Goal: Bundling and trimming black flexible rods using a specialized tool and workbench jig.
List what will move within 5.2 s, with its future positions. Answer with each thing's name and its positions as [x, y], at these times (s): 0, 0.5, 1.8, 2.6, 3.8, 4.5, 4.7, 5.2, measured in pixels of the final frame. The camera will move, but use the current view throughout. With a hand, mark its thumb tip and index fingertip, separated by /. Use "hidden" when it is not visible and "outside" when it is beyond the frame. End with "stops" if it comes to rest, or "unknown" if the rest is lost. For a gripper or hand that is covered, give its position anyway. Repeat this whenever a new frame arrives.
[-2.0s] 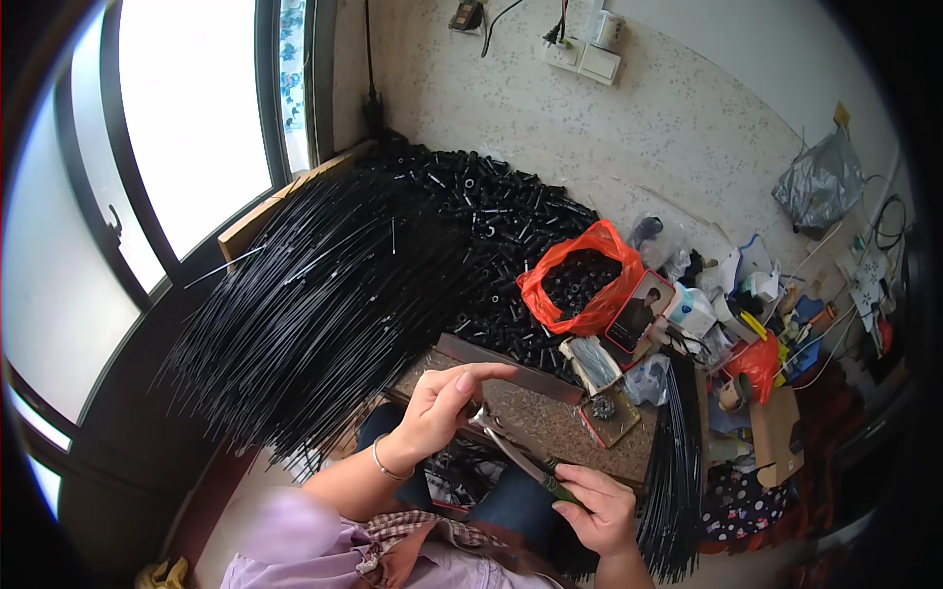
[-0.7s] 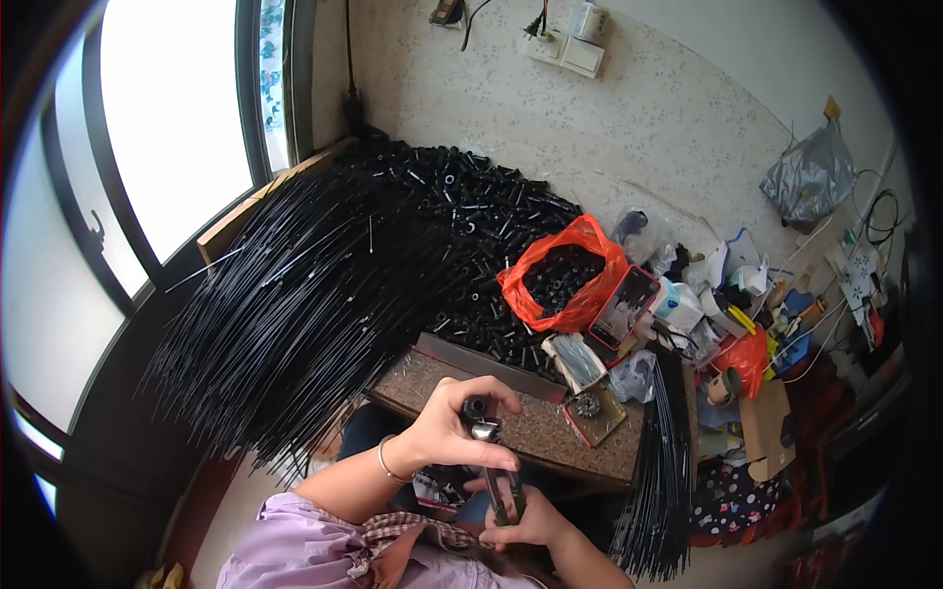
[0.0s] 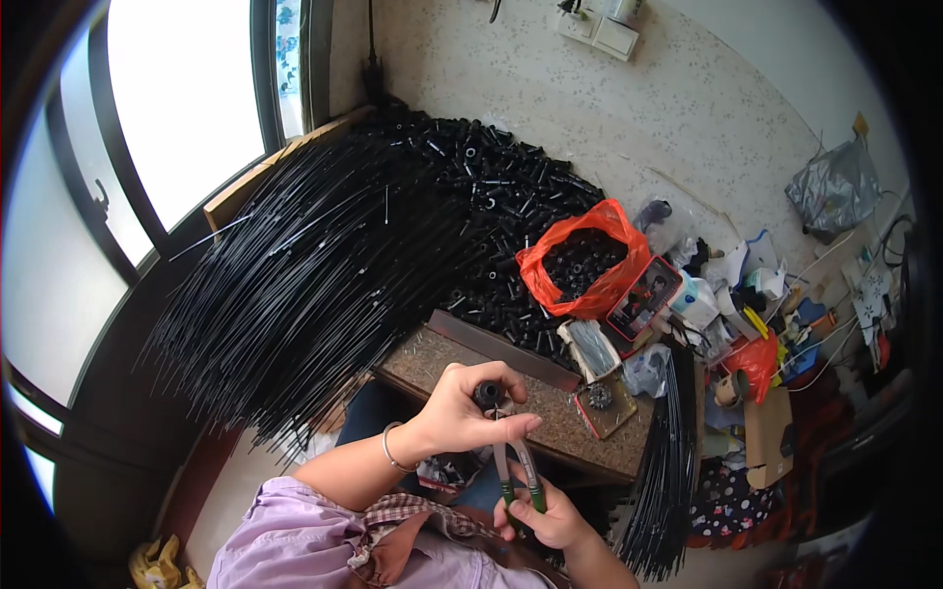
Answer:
green-handled pincers: [516, 468] [554, 412] [634, 426] [608, 404] [539, 481] [522, 463] [543, 422] [533, 407]
black rod bundle with plastic hub: [489, 396] [486, 390] [531, 436] [486, 417] [494, 412] [483, 406] [482, 392] [441, 391]
left hand: [534, 429]/[520, 402] [534, 411]/[529, 372] [571, 473]/[571, 404] [532, 440]/[538, 378] [537, 431]/[524, 414] [531, 421]/[522, 394] [526, 402]/[524, 368] [465, 410]/[476, 347]
right hand: [513, 507]/[497, 470] [535, 440]/[538, 439] [552, 447]/[571, 435] [551, 461]/[552, 459] [537, 514]/[523, 496] [509, 494]/[507, 475] [535, 460]/[538, 442] [527, 428]/[551, 417]

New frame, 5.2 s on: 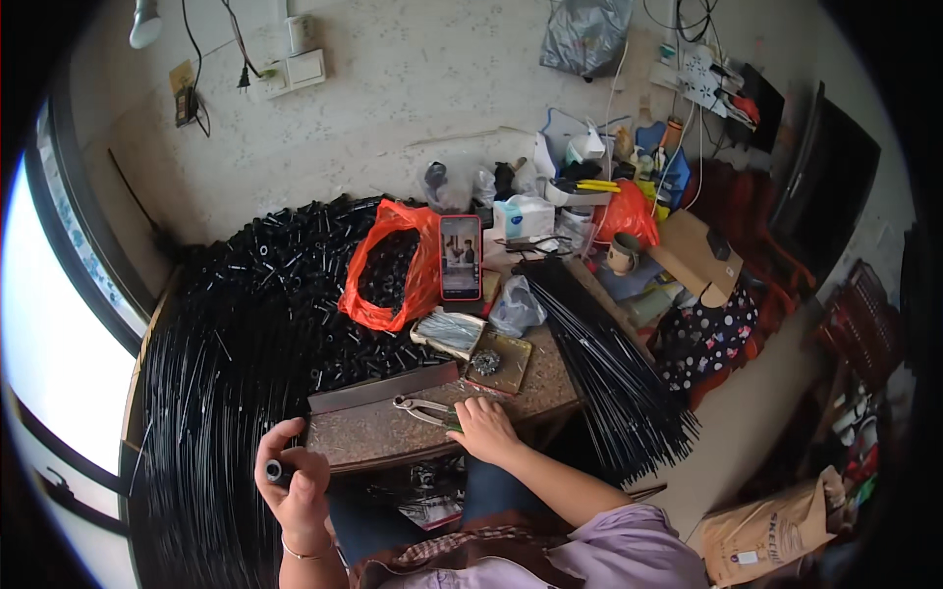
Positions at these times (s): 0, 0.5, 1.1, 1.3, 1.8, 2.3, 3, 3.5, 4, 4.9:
black rod bundle with plastic hub: [280, 473] [514, 292] [579, 318] [573, 307] [536, 306] hidden hidden hidden hidden hidden
bundle of black rods: hidden hidden hidden hidden [162, 407] [133, 308] [339, 303] [351, 328] [364, 359] [403, 413]
left hand: [296, 477]/[291, 424] [268, 434]/[251, 365] [233, 430]/[232, 428] [188, 439]/[188, 440] [175, 424]/[174, 425] [146, 316]/[137, 327] [352, 325]/[337, 333] [369, 350]/[379, 345] [394, 402]/[399, 390] [420, 473]/[428, 426]
right hand: [449, 435]/[462, 411] [566, 394]/[566, 363] [610, 356]/[625, 335] [615, 348]/[628, 338] [546, 341]/[553, 330] [451, 428]/[437, 412] [452, 438]/[440, 416] [393, 457]/[384, 432] [426, 432]/[406, 430] [446, 368]/[413, 397]

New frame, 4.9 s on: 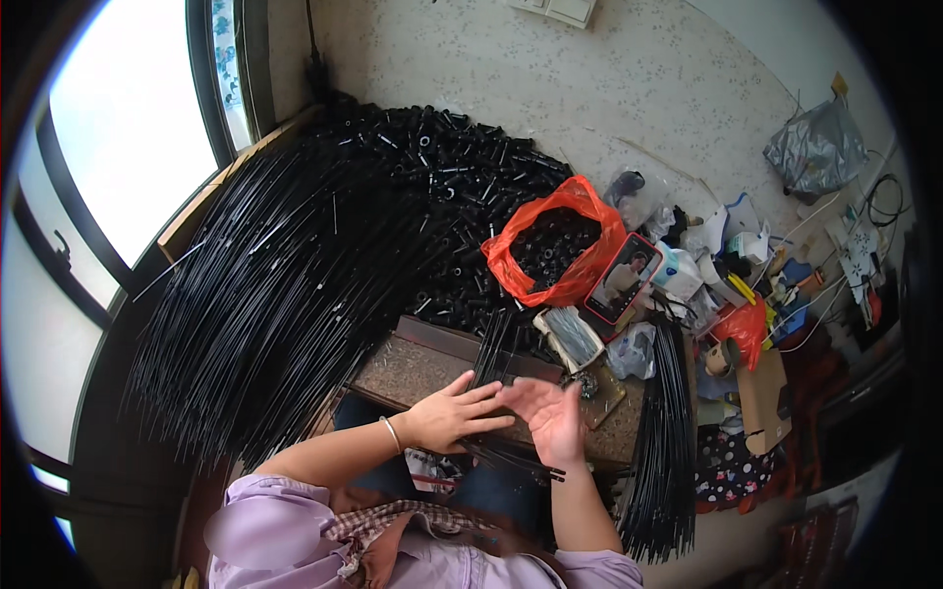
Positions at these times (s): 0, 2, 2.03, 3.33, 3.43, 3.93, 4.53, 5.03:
bundle of black rods: [486, 386] [484, 368] [484, 368] [475, 379] [476, 377] [478, 376] [461, 420] [458, 409]
left hand: [464, 449]/[504, 414] [512, 449]/[525, 438] [513, 449]/[526, 438] [518, 419]/[527, 407] [520, 423]/[528, 410] [524, 446]/[531, 429] [444, 454]/[477, 406] [441, 443]/[469, 413]
right hand: [574, 381]/[520, 385] [565, 332]/[569, 330] [568, 338]/[572, 335] [562, 427]/[555, 413] [556, 431]/[549, 417] [532, 430]/[524, 411] [522, 339]/[517, 341] [550, 338]/[550, 336]

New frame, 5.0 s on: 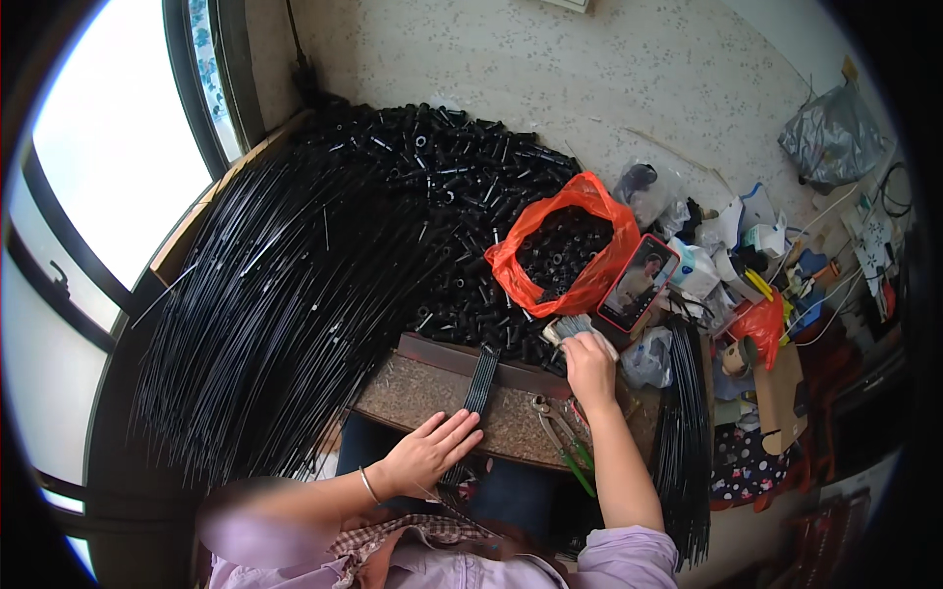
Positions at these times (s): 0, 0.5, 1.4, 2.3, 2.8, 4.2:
left hand: [451, 462]/[480, 431] [452, 472]/[482, 431] [447, 474]/[484, 430] [456, 477]/[485, 430] [454, 478]/[483, 427] [449, 484]/[482, 442]
right hand: [565, 349]/[565, 346] [522, 367]/[516, 363] [540, 373]/[531, 364] [532, 375]/[525, 366] [590, 343]/[594, 341] [547, 376]/[538, 369]

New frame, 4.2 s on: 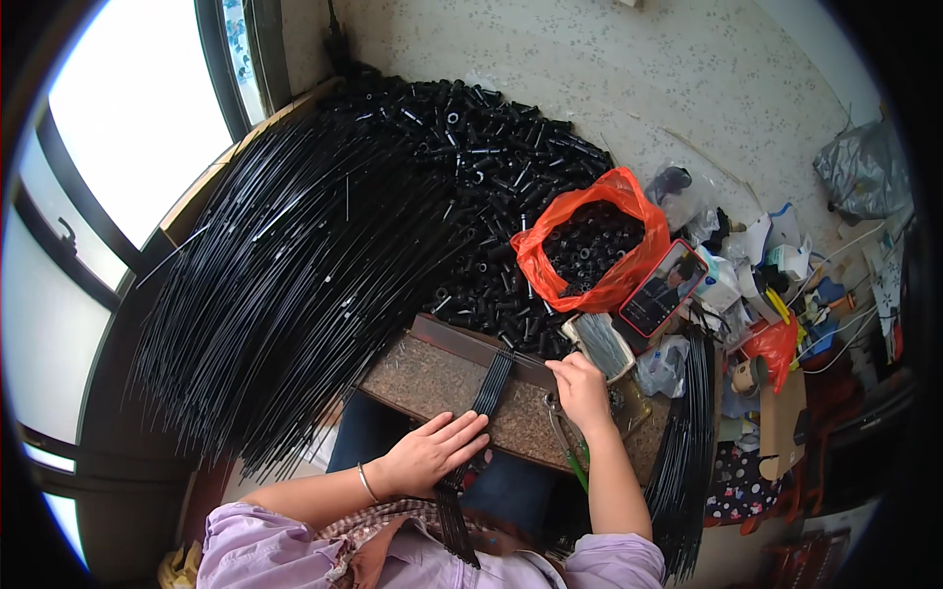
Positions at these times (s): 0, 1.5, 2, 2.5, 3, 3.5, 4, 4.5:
bundle of black rods: [479, 418] [549, 433] [560, 426] [473, 454] [501, 458] [511, 433] [506, 451] [503, 456]
long black plastic runner sleeve: hidden hidden hidden hidden hidden [504, 168] [519, 211] hidden
left hand: [447, 474]/[487, 435] [499, 462]/[498, 444] [518, 485]/[558, 478] [514, 408]/[519, 411] [455, 179]/[458, 150] [491, 178]/[514, 163] [525, 241]/[558, 230] [495, 208]/[505, 193]
right hand: [559, 373]/[551, 365] [602, 572]/[605, 475] [678, 386]/[655, 370] [484, 436]/[465, 422] [530, 421]/[508, 428] [527, 418]/[512, 423] [526, 428]/[511, 423] [523, 431]/[509, 426]

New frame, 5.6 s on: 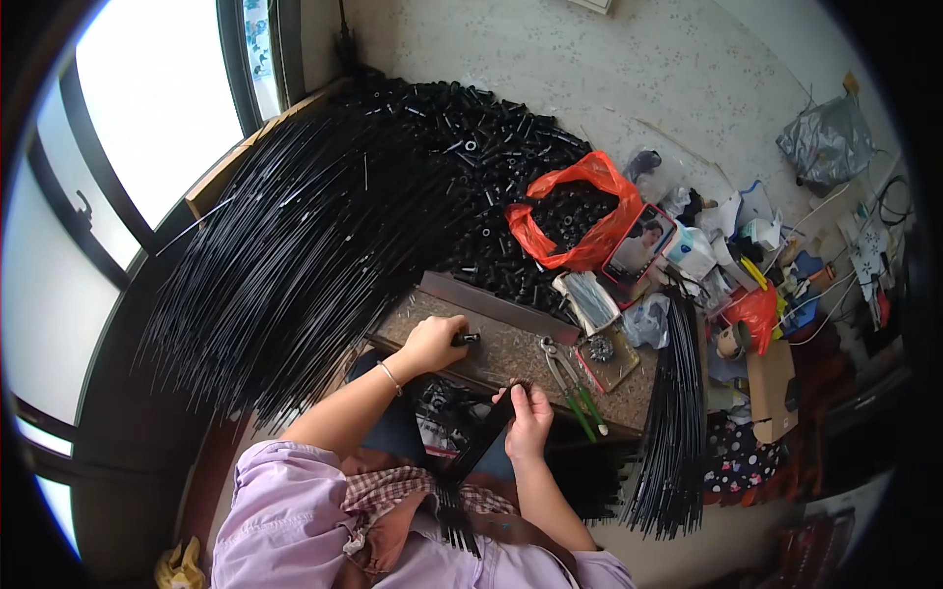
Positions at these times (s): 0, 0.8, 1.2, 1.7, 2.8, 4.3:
bundle of black rods: [474, 449] [454, 467] [455, 463] [457, 454] [452, 459] [457, 461]
long black plastic runner sleeve: [466, 339] [430, 370] [433, 367] [431, 388] [425, 377] [490, 376]
small black plastic hub: hidden [466, 380] [474, 378] [474, 378] [449, 397] hidden
thin metal wire: hidden [477, 390] [486, 387] [485, 385] [448, 407] hidden
left hand: [466, 344]/[461, 330] [456, 388]/[464, 377] [461, 382]/[467, 372] [468, 402]/[472, 377] [436, 409]/[447, 398] [478, 420]/[486, 379]
right hand: [517, 386]/[513, 385] [487, 391]/[490, 385] [483, 393]/[490, 385] [482, 391]/[489, 384] [459, 409]/[443, 406] [490, 406]/[480, 395]

